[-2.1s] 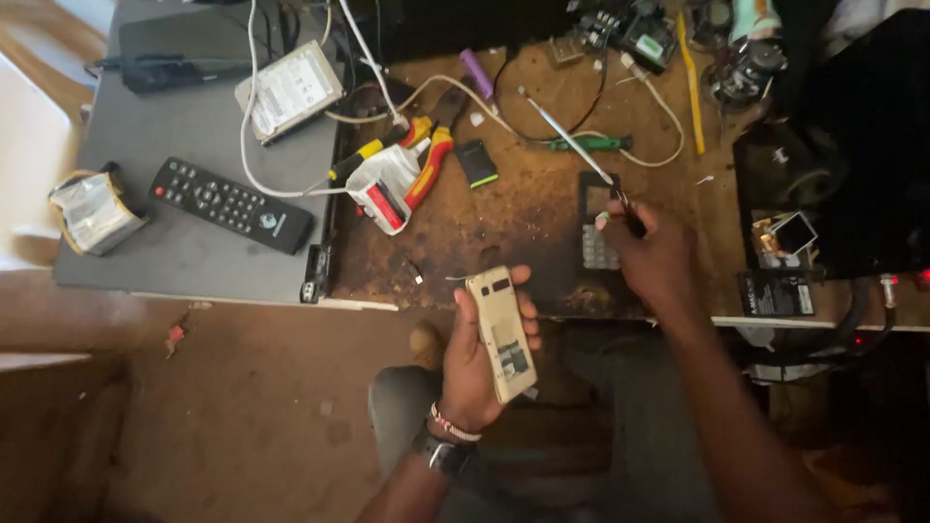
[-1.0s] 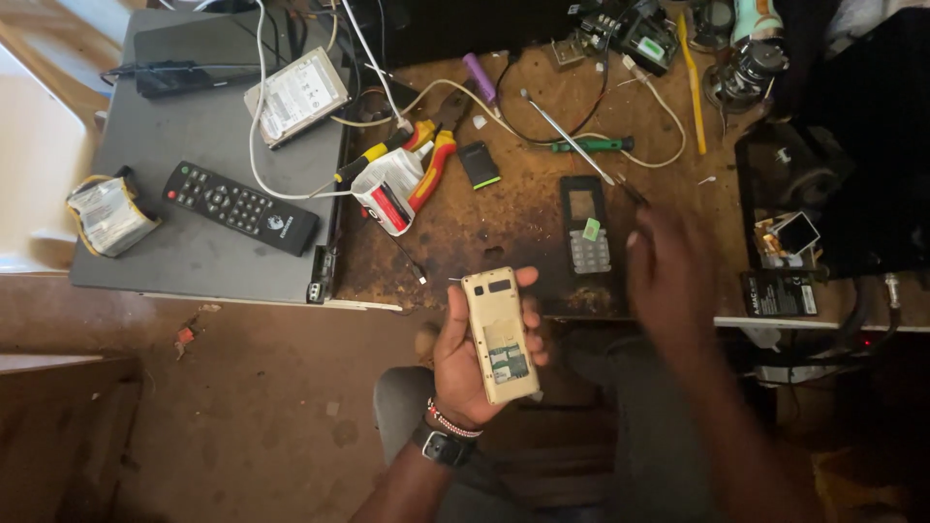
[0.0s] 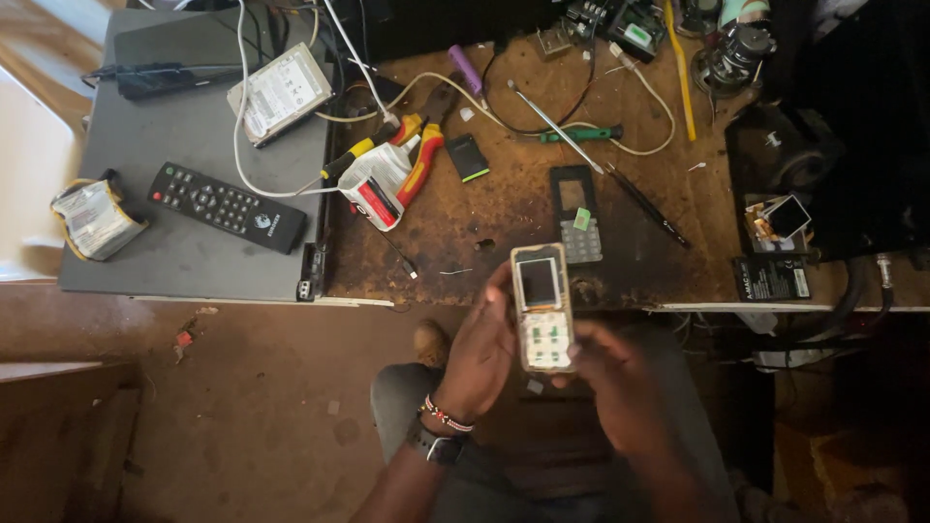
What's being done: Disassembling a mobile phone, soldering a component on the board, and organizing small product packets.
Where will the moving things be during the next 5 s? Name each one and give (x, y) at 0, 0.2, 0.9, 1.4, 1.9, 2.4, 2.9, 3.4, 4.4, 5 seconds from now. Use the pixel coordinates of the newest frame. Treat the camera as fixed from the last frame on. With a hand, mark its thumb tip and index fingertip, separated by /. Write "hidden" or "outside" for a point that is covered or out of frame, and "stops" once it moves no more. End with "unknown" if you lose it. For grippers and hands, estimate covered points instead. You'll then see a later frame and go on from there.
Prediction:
gold phone housing: (542, 308) (556, 303) (554, 306) (547, 313) (532, 306) (521, 303) (527, 304) (527, 304) (513, 306) (509, 310)
green circuit board with attached screen: (545, 338) (562, 333) (561, 339) (560, 346) (547, 337) (537, 335) (544, 335) (545, 335) (528, 340) (522, 342)
silver metal pry tool: (555, 126) (555, 126) (555, 126) (555, 126) (555, 126) (574, 105) (681, 329) (668, 342) (660, 329) (636, 318)
left hand: (493, 293)/(520, 261) (547, 316)/(557, 296) (547, 326)/(556, 302) (557, 326)/(563, 308) (548, 315)/(543, 284) (538, 314)/(530, 282) (544, 316)/(537, 288) (547, 318)/(538, 288) (534, 318)/(518, 288) (543, 318)/(513, 289)
right hand: (570, 350)/(556, 332) (587, 339)/(565, 326) (591, 335)/(568, 330) (586, 332)/(564, 335) (615, 200)/(618, 191) (596, 146)/(604, 136) (605, 326)/(606, 321) (591, 327)/(589, 317) (590, 330)/(585, 329) (576, 327)/(576, 330)

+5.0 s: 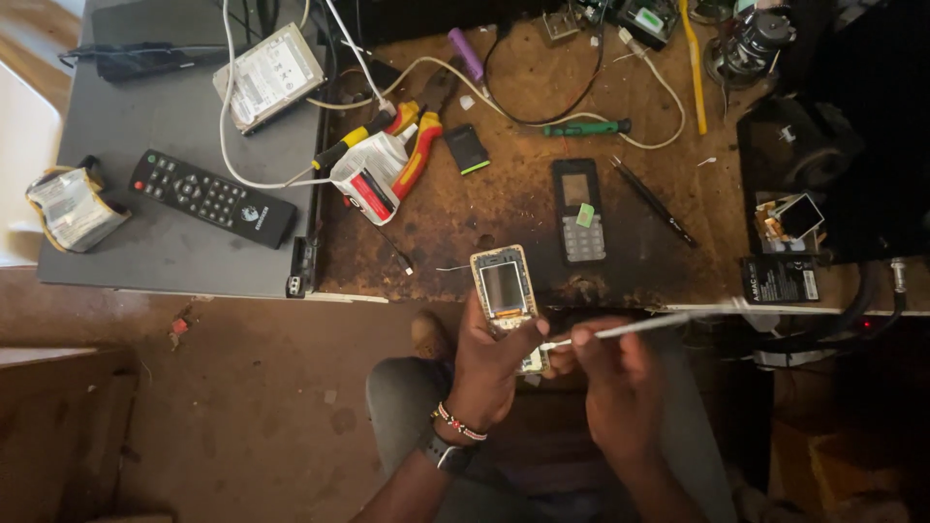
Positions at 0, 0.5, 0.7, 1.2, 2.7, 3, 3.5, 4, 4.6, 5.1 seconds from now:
gold phone housing: (509, 311) (509, 305) (502, 298) (501, 299) (479, 296) (481, 296) (468, 297) (479, 294) (537, 324) (537, 322)
green circuit board with attached screen: (522, 344) (519, 337) (520, 328) (520, 324) (502, 323) (502, 325) (496, 318) (498, 325) (535, 359) (533, 360)
silver metal pry tool: (644, 325) (646, 326) (672, 368) (617, 392) (603, 436) (601, 427) (519, 451) (567, 455) (593, 297) (617, 326)
left hand: (545, 321)/(513, 289) (460, 294)/(543, 279) (458, 292)/(529, 272) (463, 301)/(525, 269) (439, 299)/(498, 265) (442, 300)/(506, 265) (438, 306)/(482, 263) (445, 293)/(502, 257) (505, 305)/(572, 334) (507, 306)/(568, 319)
right hand: (579, 330)/(579, 333) (590, 331)/(584, 332) (588, 350)/(581, 345) (544, 363)/(534, 345) (545, 395)/(532, 374) (537, 394)/(525, 370) (511, 400)/(494, 374) (527, 419)/(520, 386) (573, 315)/(560, 272) (569, 373)/(580, 368)

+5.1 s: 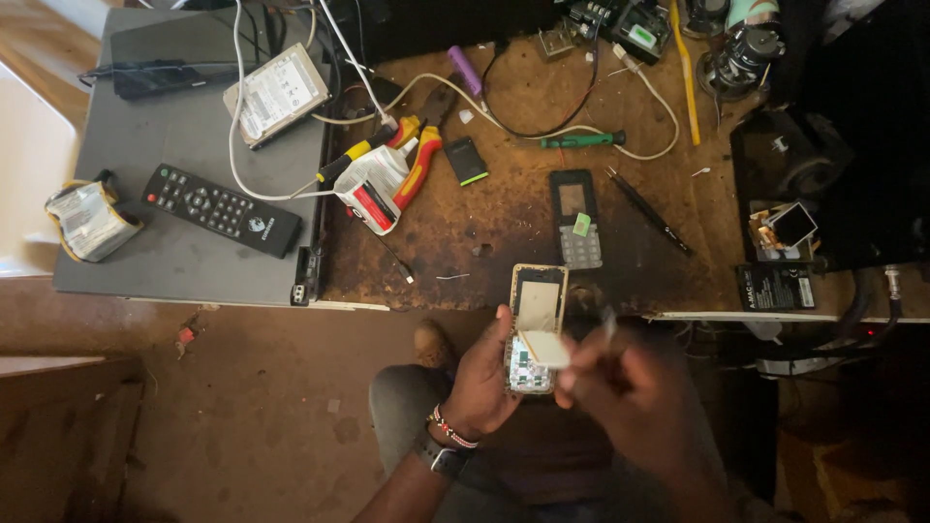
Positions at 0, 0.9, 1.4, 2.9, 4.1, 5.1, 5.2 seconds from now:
gold phone housing: (535, 328) (533, 339) (526, 343) (533, 351) (541, 357) stops
green circuit board with attached screen: (530, 365) (534, 371) (533, 377) (533, 384) (537, 392) stops
silver metal pry tool: (609, 331) (660, 379) (647, 383) (701, 322) (578, 337) (593, 328) (588, 332)
black plastic screen backing plate: (539, 295) (530, 307) (523, 314) (534, 331) (542, 354) (554, 351) (553, 354)
left hand: (505, 313)/(565, 325) (521, 313)/(553, 324) (532, 319)/(548, 311) (504, 312)/(574, 359) (515, 315)/(582, 339) (514, 317)/(588, 334) (517, 321)/(581, 329)
right hand: (565, 378)/(576, 373) (606, 342)/(594, 331) (599, 351)/(570, 360) (668, 321)/(635, 322) (576, 355)/(575, 343) stops

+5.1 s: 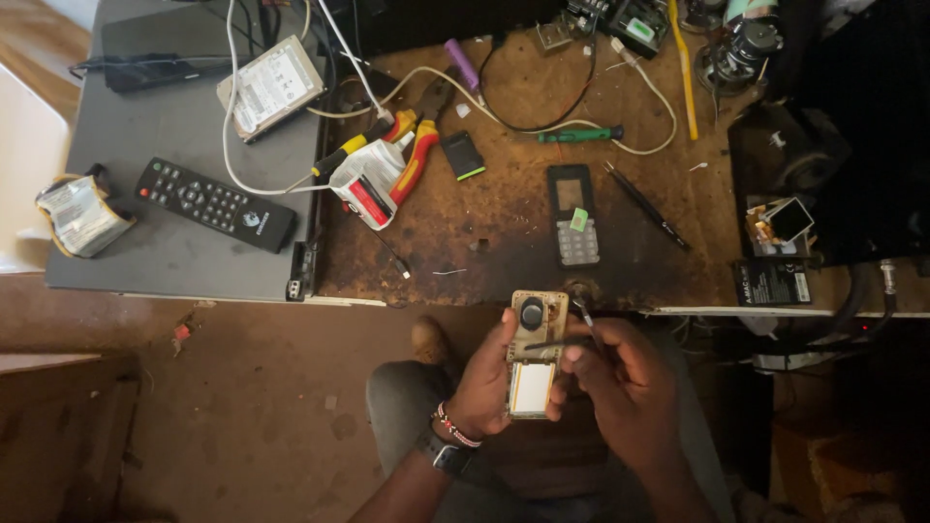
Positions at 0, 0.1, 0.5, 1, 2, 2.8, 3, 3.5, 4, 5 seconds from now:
gold phone housing: (533, 353) (534, 354) (531, 352) (531, 350) (531, 350) (532, 351) (529, 347) (514, 334) (497, 323) (502, 326)
green circuit board with attached screen: (530, 389) (531, 389) (530, 389) (531, 388) (537, 384) (539, 386) (548, 380) (525, 363) (530, 346) (558, 327)
silver metal pry tool: (589, 323) (583, 327) (601, 328) (601, 321) (616, 304) (617, 316) (611, 290) (629, 211) (630, 201) (630, 201)
black plastic screen backing plate: (549, 346) (548, 349) (573, 362) (573, 355) (582, 337) (580, 333) (576, 311) (557, 308) (533, 284) hidden
left hand: (509, 313)/(583, 329) (512, 316)/(577, 324) (530, 338)/(575, 322) (535, 364)/(567, 316) (537, 367)/(568, 316) (541, 348)/(567, 314) (529, 335)/(566, 343) (514, 323)/(539, 293) (513, 310)/(511, 273) (538, 320)/(518, 278)
right hand: (574, 350)/(570, 342) (573, 354)/(573, 341) (586, 359)/(586, 346) (587, 365)/(591, 328) (578, 352)/(593, 307) (582, 353)/(602, 313) (588, 323)/(599, 287) (641, 245)/(635, 215) (575, 337)/(571, 318) (587, 338)/(569, 315)

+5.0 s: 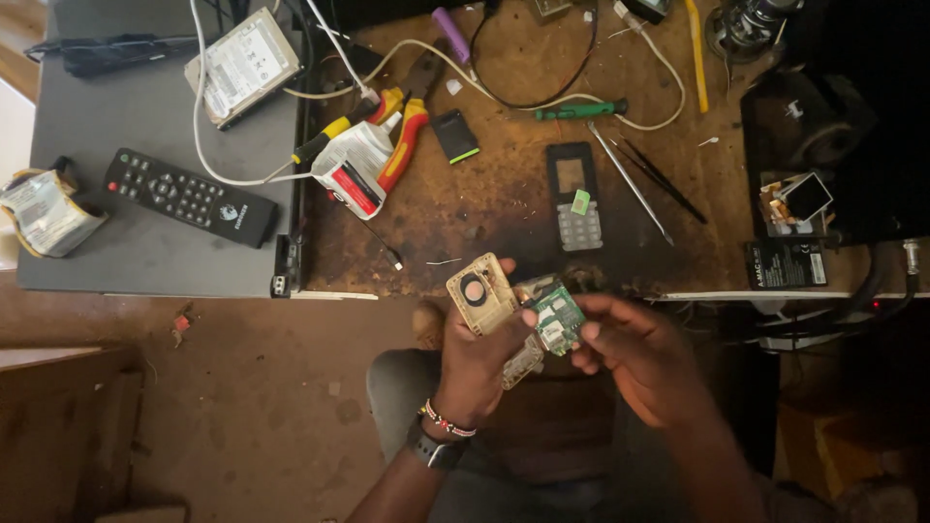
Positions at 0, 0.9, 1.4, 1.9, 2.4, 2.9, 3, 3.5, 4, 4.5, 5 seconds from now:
gold phone housing: (496, 320) (493, 319) (501, 321) (495, 318) (474, 310) (483, 311) (494, 308) (567, 194) (572, 183) (557, 201) (549, 195)
green circuit board with attached screen: (555, 318) (555, 318) (564, 314) (548, 327) (530, 315) (542, 312) (554, 313) (626, 221) (617, 233) (615, 255) (618, 247)
small green SIM card: (581, 202) (581, 202) (581, 202) (581, 202) (568, 186) (556, 159) stops
black phone front cover with keypad: (574, 196) (574, 196) (574, 196) (574, 196) (562, 178) (554, 143) stops
left hand: (533, 313)/(512, 268) (531, 311)/(507, 265) (538, 316)/(516, 271) (528, 305)/(510, 265) (519, 299)/(489, 257) (514, 294)/(495, 258) (530, 296)/(512, 259) (615, 187)/(615, 156) (608, 178)/(606, 187) (589, 189)/(614, 174) (595, 196)/(613, 180)
right hand: (586, 329)/(567, 304) (584, 358)/(588, 322) (596, 334)/(596, 314) (582, 334)/(568, 330) (577, 231)/(579, 203) (583, 337)/(584, 312) (584, 345)/(586, 319) (648, 235)/(646, 207) (636, 240)/(632, 218) (629, 262)/(629, 231) (635, 257)/(640, 210)

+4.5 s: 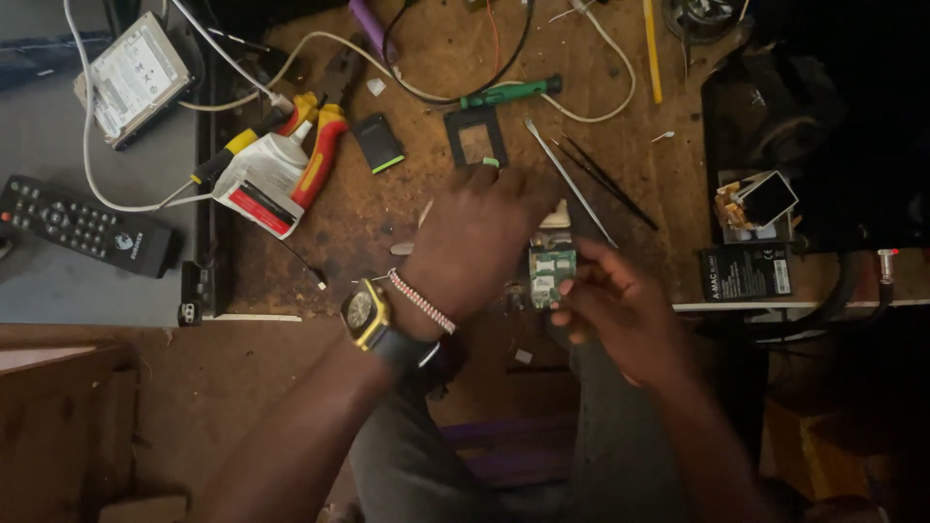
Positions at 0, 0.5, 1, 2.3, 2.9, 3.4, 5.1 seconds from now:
left hand: (509, 212)/(537, 194) (521, 216)/(539, 199) (497, 254)/(524, 208) (544, 326)/(552, 298) (530, 287)/(534, 262) (511, 275)/(511, 257) (384, 314)/(381, 291)
right hand: (563, 288)/(570, 248) (569, 281)/(581, 225) (573, 305)/(582, 252) (592, 310)/(588, 290) (577, 320)/(557, 292) (597, 306)/(585, 282) (908, 498)/(876, 463)

